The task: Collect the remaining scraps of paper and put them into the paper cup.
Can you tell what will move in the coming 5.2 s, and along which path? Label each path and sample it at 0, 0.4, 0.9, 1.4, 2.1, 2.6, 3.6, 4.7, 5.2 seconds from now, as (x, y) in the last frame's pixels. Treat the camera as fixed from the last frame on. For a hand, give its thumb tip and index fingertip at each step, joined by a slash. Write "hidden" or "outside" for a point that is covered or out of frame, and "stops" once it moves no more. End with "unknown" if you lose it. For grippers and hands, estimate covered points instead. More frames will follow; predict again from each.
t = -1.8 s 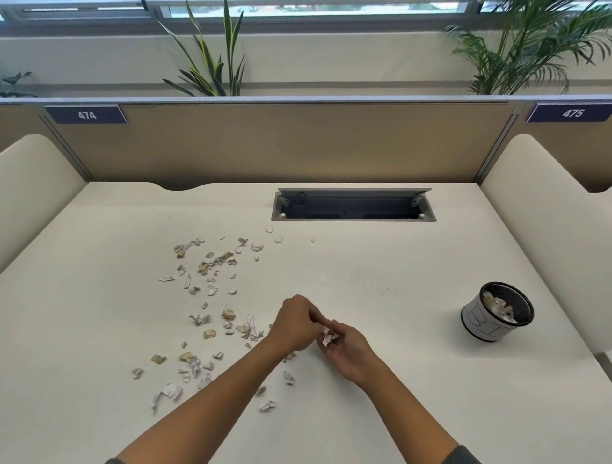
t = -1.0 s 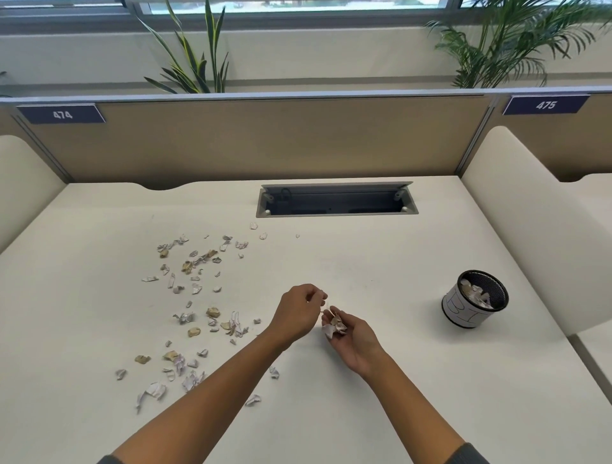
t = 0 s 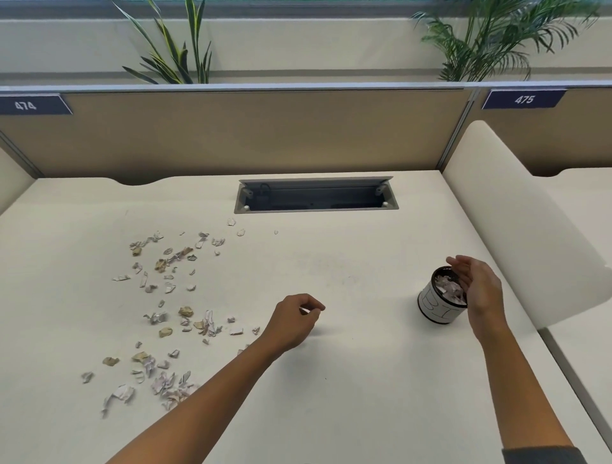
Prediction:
small bunch of white and tan paper scraps: (207, 325) (207, 325) (207, 325) (207, 325) (207, 332) (205, 337) (244, 308) (397, 287) (458, 287)
left hand: (316, 308)/(325, 309) (314, 310)/(324, 312) (258, 308)/(267, 305) (191, 315)/(200, 301) (205, 332)/(212, 307) (191, 329)/(198, 336) (251, 307)/(247, 313) (406, 290)/(399, 294) (460, 281)/(459, 275)
right hand: (472, 266)/(456, 259) (455, 261)/(444, 251) (323, 298)/(317, 288) (253, 333)/(266, 302) (201, 341)/(214, 308) (220, 340)/(217, 342) (274, 317)/(270, 315) (444, 287)/(436, 281) (495, 276)/(492, 270)

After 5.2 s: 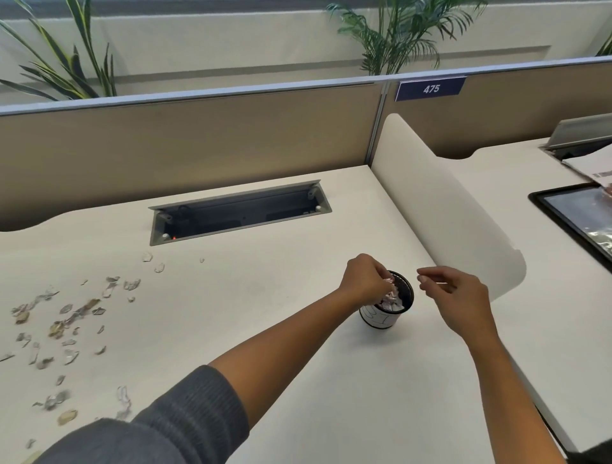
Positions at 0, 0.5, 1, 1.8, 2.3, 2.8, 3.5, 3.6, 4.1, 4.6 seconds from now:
pile of white and tan paper scraps: outside outside outside outside outside outside (114, 457) (126, 442) (180, 403) (211, 382)
left hand: (391, 287)/(390, 281) (354, 286)/(370, 278) (245, 332)/(261, 323) (123, 425)/(141, 392) outside/(128, 448) outside outside/(99, 462) (94, 453)/(106, 449) (146, 416)/(166, 406) (158, 358)/(179, 343)
right hand: (422, 278)/(419, 273) (403, 273)/(399, 267) (306, 292)/(298, 291) (165, 443)/(162, 394) outside/(115, 453) outside (145, 423)/(140, 420) (147, 413)/(143, 409) (159, 397)/(143, 406) (192, 372)/(180, 369)

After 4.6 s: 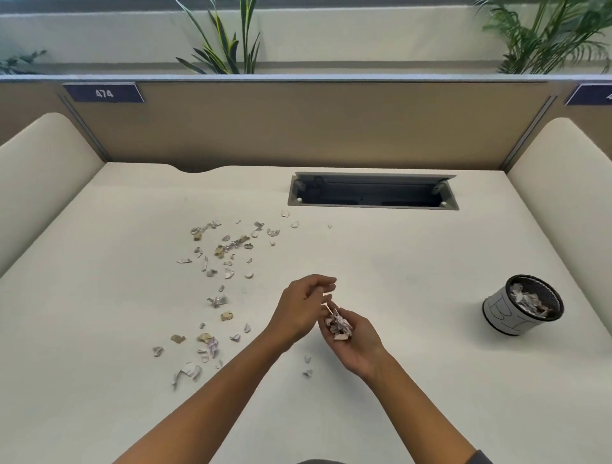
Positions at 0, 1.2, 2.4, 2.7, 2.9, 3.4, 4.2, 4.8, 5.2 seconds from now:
pile of white and tan paper scraps: (338, 326) (532, 294) hidden hidden hidden hidden hidden hidden hidden
bunch of small white paper scraps: (266, 230) (266, 230) (266, 230) (266, 230) (274, 232) hidden hidden (308, 295) (306, 293)
left hand: (319, 287)/(336, 281) (342, 313)/(342, 284) (303, 279)/(309, 264) (275, 246)/(265, 223) (282, 236)/(263, 215) (275, 247)/(282, 229) (257, 276)/(265, 278) (301, 289)/(311, 287) (279, 260)/(281, 254)
right hand: (333, 310)/(324, 305) (557, 273)/(532, 263) (388, 255)/(383, 247) (334, 246)/(341, 229) (312, 237)/(327, 218) (286, 222)/(285, 205) (315, 265)/(307, 264) (304, 284)/(293, 284) (306, 282)/(299, 277)

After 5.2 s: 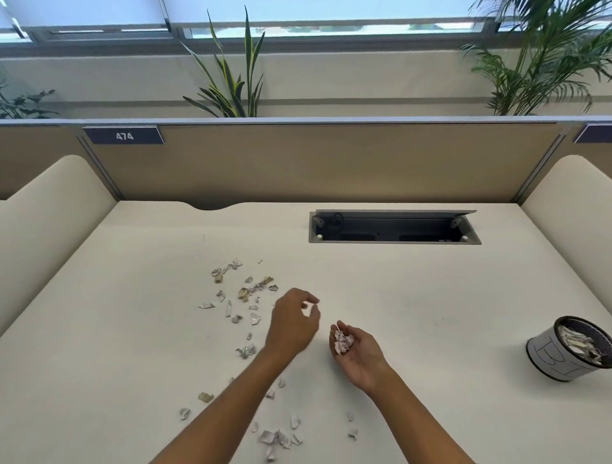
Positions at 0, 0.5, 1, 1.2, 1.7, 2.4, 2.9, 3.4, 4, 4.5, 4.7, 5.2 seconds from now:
bunch of small white paper scraps: (342, 341) (348, 337) (344, 341) (339, 348) (398, 339) (498, 326) (611, 333) (576, 340) hidden hidden hidden hidden
pinch of tan and white paper scraps: (245, 294) (249, 287) (276, 318) (311, 327) (365, 338) (499, 326) outside hidden hidden hidden hidden hidden
left hand: (315, 307)/(317, 300) (250, 298)/(255, 288) (275, 319)/(276, 324) (313, 329)/(314, 331) (374, 338)/(372, 332) (372, 357)/(354, 315) (370, 361)/(354, 318) (371, 363)/(355, 319) (355, 371)/(353, 335) (317, 428)/(317, 371) (290, 459)/(297, 382) (290, 460)/(289, 402)
right hand: (342, 329)/(335, 324) (348, 326)/(340, 321) (343, 328)/(337, 325) (340, 334)/(331, 331) (360, 342)/(353, 334) (497, 315)/(493, 308) outside/(604, 306) (584, 338)/(571, 330) (483, 339)/(473, 331) (353, 445)/(345, 414) (347, 426)/(344, 423) (339, 387)/(337, 392)

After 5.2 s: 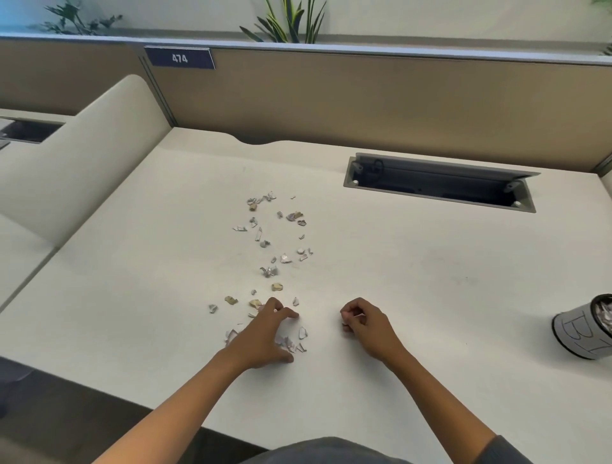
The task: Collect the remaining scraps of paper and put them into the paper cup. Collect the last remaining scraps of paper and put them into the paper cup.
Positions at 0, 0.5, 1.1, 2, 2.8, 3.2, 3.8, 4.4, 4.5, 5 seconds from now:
bunch of crumpled white paper scraps: (291, 343) (309, 330) (323, 313) (362, 321) (367, 326) (369, 329) (389, 334) (397, 338) (399, 338) (405, 339)
left hand: (294, 359)/(300, 318) (319, 343)/(320, 329) (329, 317)/(328, 314) (308, 314)/(300, 293) (323, 325)/(329, 325) (369, 318)/(376, 316) (348, 331)/(334, 306) (344, 325)/(350, 325) (347, 327)/(352, 327) (385, 315)/(388, 316)
right hand: (347, 314)/(344, 317) (342, 315)/(338, 318) (348, 312)/(341, 306) (362, 306)/(349, 301) (366, 310)/(354, 307) (369, 311)/(359, 310) (391, 318)/(377, 314) (400, 322)/(386, 319) (401, 322)/(387, 319) (408, 324)/(394, 321)

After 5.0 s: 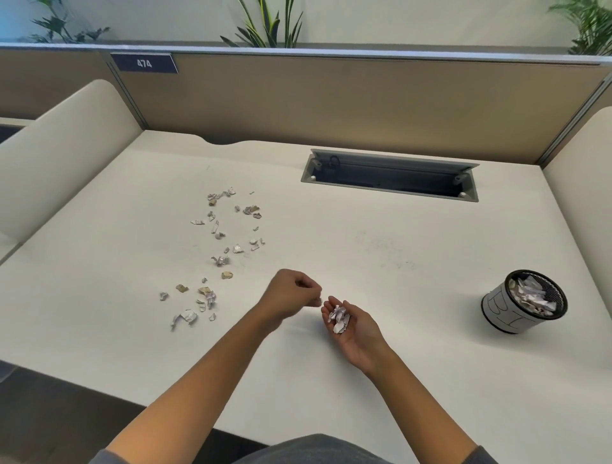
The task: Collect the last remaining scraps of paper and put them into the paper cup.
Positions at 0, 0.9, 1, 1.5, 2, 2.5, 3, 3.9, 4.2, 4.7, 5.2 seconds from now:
bunch of crumpled white paper scraps: (339, 319) (455, 290) (497, 285) (561, 285) (526, 292) (526, 292) hidden hidden hidden hidden hidden
small clump of grey-white paper scraps: (221, 260) (221, 260) (221, 260) (221, 260) (221, 260) (221, 260) (221, 260) (229, 259) (228, 258) (264, 274) (283, 282)
left hand: (314, 294)/(318, 295) (355, 313)/(344, 274) (355, 315)/(345, 273) (356, 315)/(346, 274) (356, 315)/(347, 273) (354, 318)/(346, 274) (296, 285)/(299, 264) (219, 266)/(230, 267) (219, 265)/(228, 270) (260, 275)/(272, 277) (261, 264)/(269, 256)
right hand: (341, 304)/(326, 301) (466, 277)/(456, 267) (502, 273)/(494, 261) (585, 267)/(562, 255) (547, 281)/(538, 270) (536, 290)/(527, 281) (497, 264)/(501, 250) (332, 269)/(324, 260) (301, 273)/(293, 267) (275, 267)/(259, 271) (285, 274)/(273, 268)

